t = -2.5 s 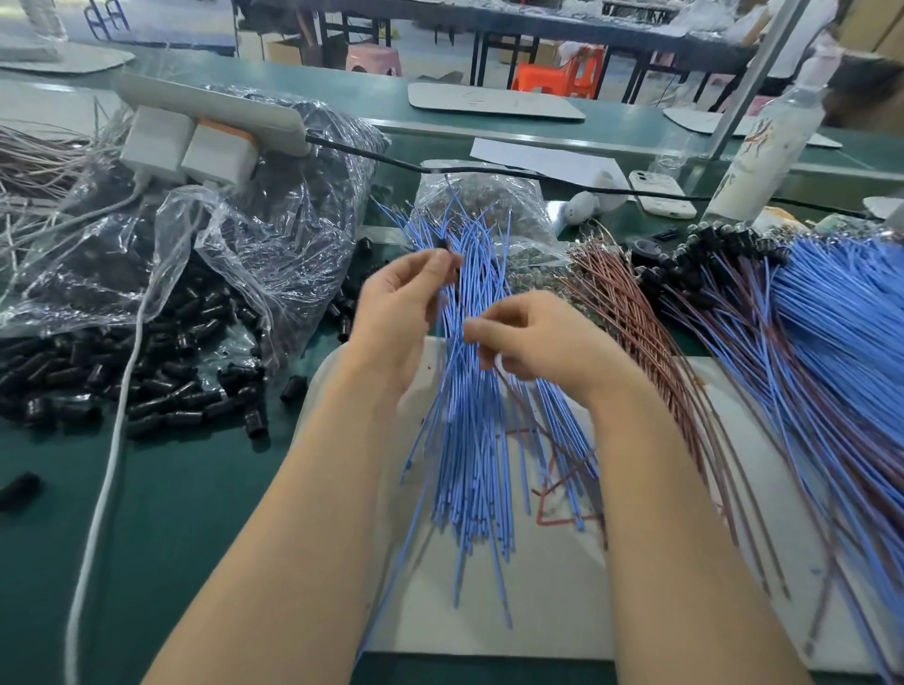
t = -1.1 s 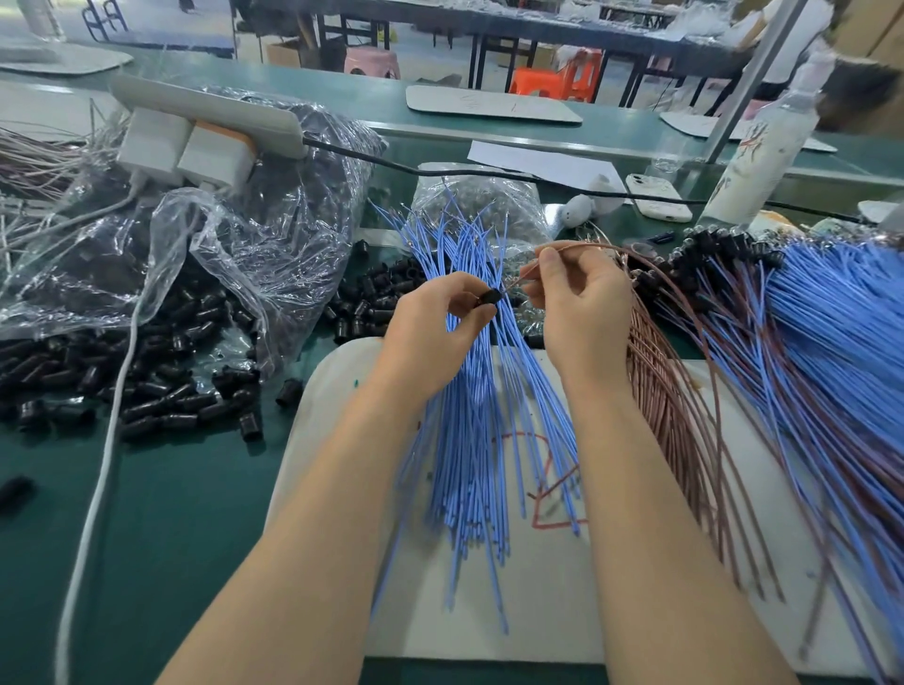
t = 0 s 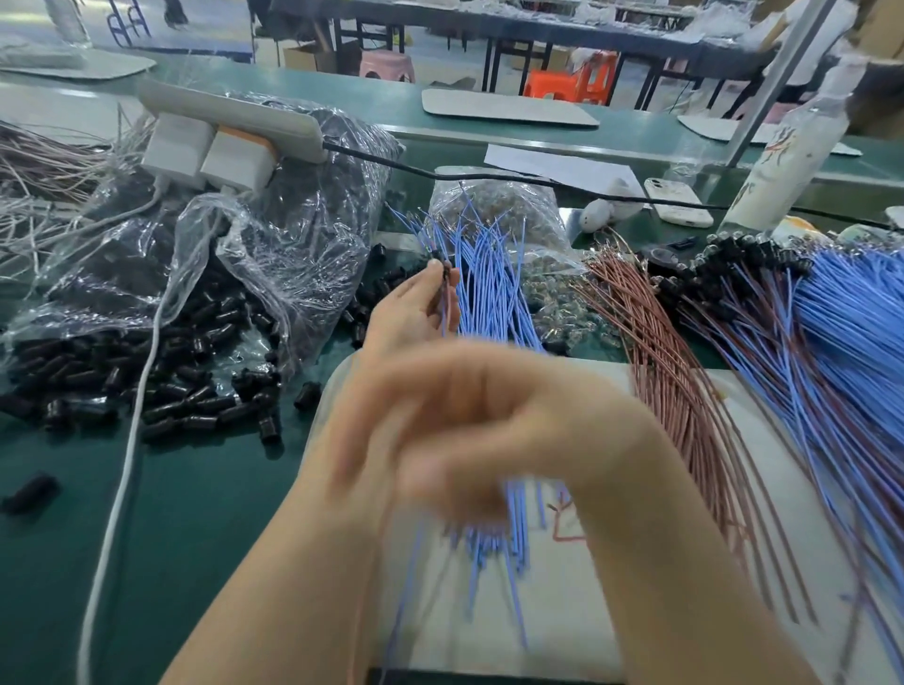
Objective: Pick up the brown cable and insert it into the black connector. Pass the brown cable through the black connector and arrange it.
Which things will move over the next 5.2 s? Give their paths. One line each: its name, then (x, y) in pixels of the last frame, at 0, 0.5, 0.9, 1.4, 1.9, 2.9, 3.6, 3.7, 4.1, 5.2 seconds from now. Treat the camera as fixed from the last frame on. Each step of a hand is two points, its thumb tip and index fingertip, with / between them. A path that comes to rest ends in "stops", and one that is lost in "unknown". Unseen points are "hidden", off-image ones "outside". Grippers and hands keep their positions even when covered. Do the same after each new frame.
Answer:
black connector: (444, 264) (486, 267) (473, 258) (461, 251) (454, 255) (486, 278) (491, 279) (492, 282) (493, 281) (484, 288)
brown cable: (379, 544) (424, 510) (446, 514) (459, 505) (455, 494) (455, 499) (457, 494) (455, 495) (456, 491) (452, 500)
blue cable: (410, 565) (441, 542) (438, 556) (443, 527) (434, 508) stops
small metal spring: hidden hidden hidden hidden hidden hidden hidden hidden (540, 283) (506, 295)
left hand: (433, 267)/(454, 278) (489, 279)/(489, 279) (474, 269)/(475, 264) (462, 262)/(463, 257) (455, 266)/(462, 250) (486, 291)/(500, 269) (486, 291)/(504, 270) (486, 292)/(504, 272) (485, 292)/(503, 271) (479, 303)/(487, 300)

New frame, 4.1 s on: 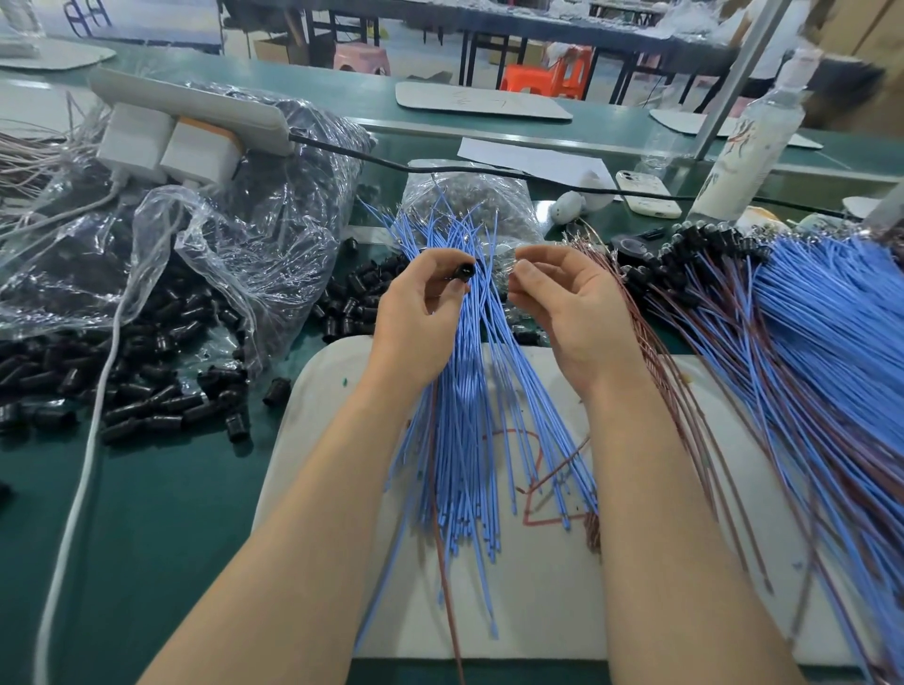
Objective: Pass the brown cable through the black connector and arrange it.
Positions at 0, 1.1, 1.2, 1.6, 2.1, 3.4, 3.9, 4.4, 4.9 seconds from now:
black connector: (465, 271) (456, 279) (453, 280) (448, 283) (450, 287) (471, 294) hidden hidden hidden
brown cable: (432, 480) (429, 490) (430, 490) (430, 483) (431, 491) (412, 487) (703, 156) (769, 467) hidden
blue cable: (411, 494) (408, 497) (409, 500) (412, 497) (413, 502) (400, 491) (698, 128) (767, 458) hidden
small metal spring: (511, 273) (478, 285) (475, 284) (475, 274) (461, 285) hidden hidden hidden hidden
left hand: (457, 282)/(474, 261) (452, 294)/(459, 291) (447, 294)/(460, 286) (452, 289)/(452, 287) (443, 289)/(445, 291) (472, 299)/(479, 295) outside (806, 353)/(812, 373) (602, 190)/(621, 191)
right hand: (513, 269)/(513, 257) (454, 286)/(465, 279) (450, 289)/(464, 280) (483, 270)/(468, 257) (471, 281)/(466, 279) (482, 279)/(481, 282) (717, 185)/(668, 197) (817, 384)/(811, 384) (588, 252)/(587, 241)

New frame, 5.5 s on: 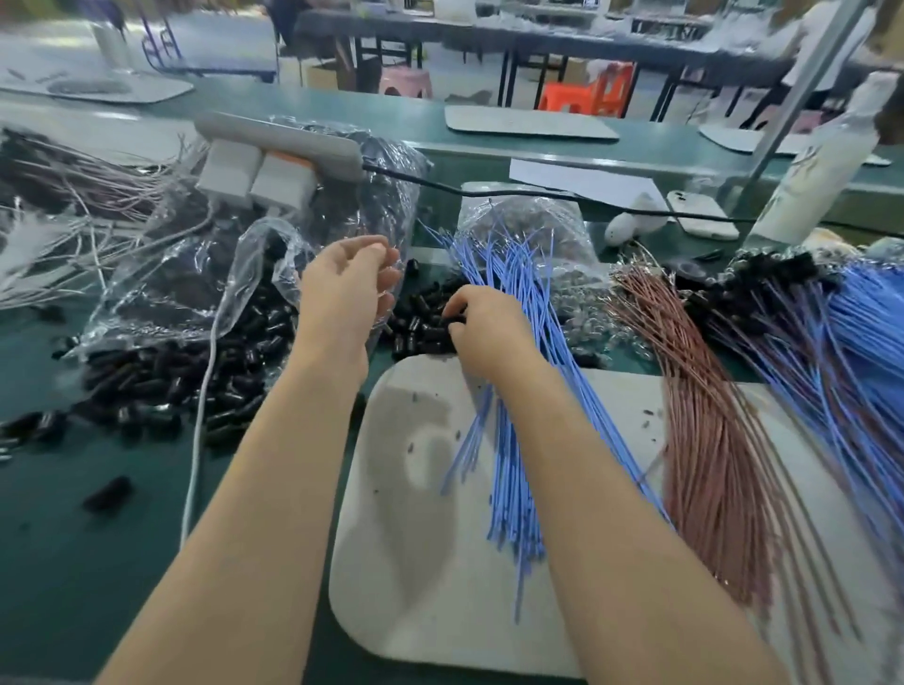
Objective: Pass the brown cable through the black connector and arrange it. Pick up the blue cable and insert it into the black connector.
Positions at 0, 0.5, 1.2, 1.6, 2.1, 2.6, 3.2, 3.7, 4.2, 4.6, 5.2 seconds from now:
black connector: hidden (488, 313) (497, 303) (490, 296) (529, 292) (502, 280) (548, 310) (511, 293) (509, 292) (525, 304) (537, 312)
blue cable: hidden hidden hidden (558, 424) (584, 437) (565, 320) (697, 294) (709, 298) (713, 291) (713, 294) (701, 298)
left hand: (377, 250)/(392, 240) (503, 398)/(513, 397) (489, 289)/(486, 290) (496, 301)/(492, 296) (531, 300)/(534, 294) (508, 287)/(507, 283) (548, 320)/(556, 313) (511, 306)/(517, 286) (508, 306)/(518, 282) (522, 310)/(530, 294) (540, 318)/(539, 308)
right hand: (465, 324)/(443, 312) (503, 322)/(486, 303) (525, 315)/(540, 323) (543, 328)/(540, 338) (541, 323)/(533, 326) (567, 292)/(563, 281) (563, 298)/(554, 293) (598, 271)/(602, 274) (587, 270)/(595, 275) (586, 276)/(591, 278) (560, 290)/(558, 294)

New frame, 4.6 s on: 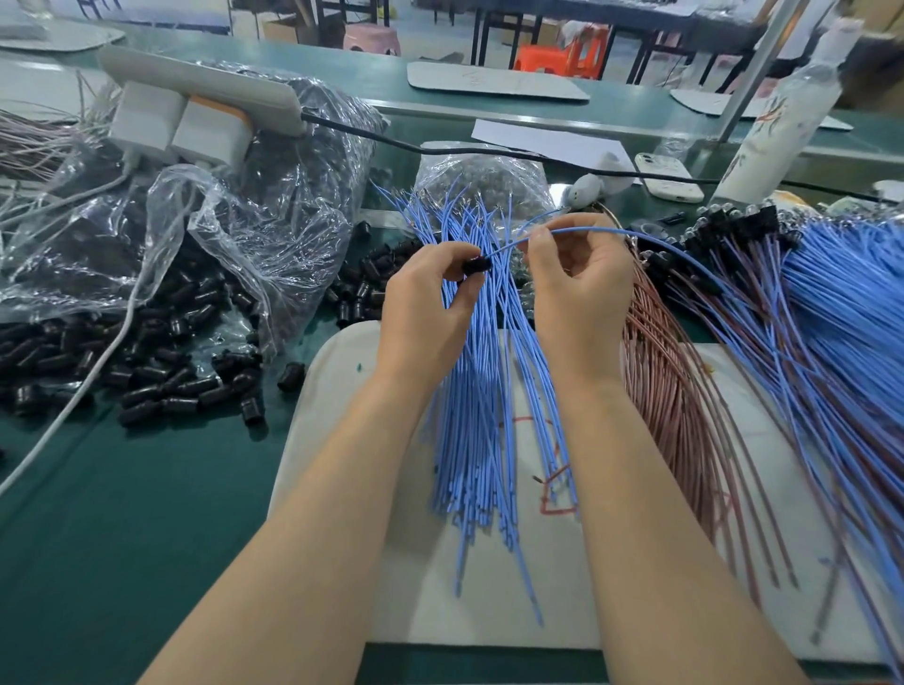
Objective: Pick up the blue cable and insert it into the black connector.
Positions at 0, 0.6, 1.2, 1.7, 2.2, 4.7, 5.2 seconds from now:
black connector: (476, 266) (489, 273) (494, 263) (494, 269) (498, 261) hidden hidden
blue cable: (667, 247) (656, 253) (642, 263) (633, 255) (633, 252) (428, 494) (436, 488)
left hand: (473, 272)/(481, 255) (491, 280)/(492, 269) (496, 266)/(498, 263) (502, 277)/(497, 277) (501, 269)/(500, 266) unknown
right hand: (537, 231)/(541, 233) (512, 248)/(509, 252) (502, 231)/(479, 259) (502, 257)/(497, 265) (536, 239)/(524, 264) (467, 264)/(461, 279) (459, 271)/(453, 281)

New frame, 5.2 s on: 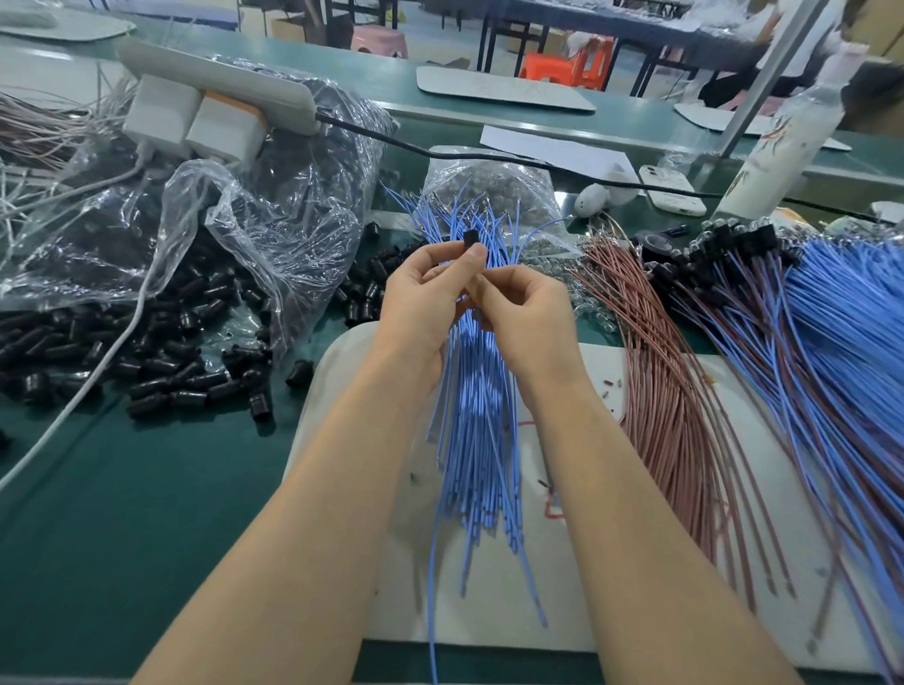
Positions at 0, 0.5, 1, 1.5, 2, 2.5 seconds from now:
black connector: hidden (442, 238) (435, 239) (464, 251) (452, 237) (495, 279)
blue cable: (441, 487) (447, 485) (426, 466) (436, 470) (444, 483) (437, 493)
brown cable: hidden hidden hidden (640, 284) (554, 380) (602, 257)
right hand: (469, 274)/(464, 284) (447, 288)/(447, 306) (613, 321)/(626, 305) (632, 267)/(630, 261) (492, 299)/(487, 321) (695, 230)/(675, 228)

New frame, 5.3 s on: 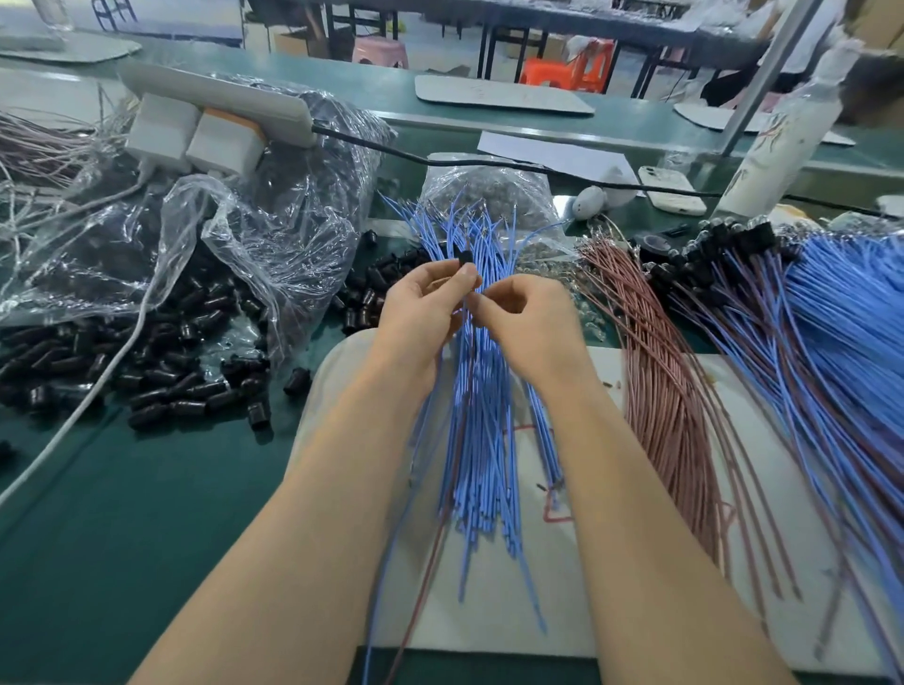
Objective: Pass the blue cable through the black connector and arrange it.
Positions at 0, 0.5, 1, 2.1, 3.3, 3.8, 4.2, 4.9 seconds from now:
black connector: (465, 258) (460, 254) (456, 247) (473, 263) (474, 263) (469, 260) (472, 262) (491, 270)
blue cable: (405, 501) (405, 498) (405, 492) (364, 658) hidden hidden hidden hidden
brown cable: (448, 501) (460, 484) (469, 485) (476, 486) (475, 480) (476, 482) (476, 482) (467, 490)
left hand: (467, 266)/(467, 267) (462, 260)/(464, 256) (461, 253)/(462, 248) (472, 279)/(483, 256) (473, 274)/(484, 253) (465, 273)/(478, 251) (469, 275)/(481, 254) (474, 296)/(482, 284)

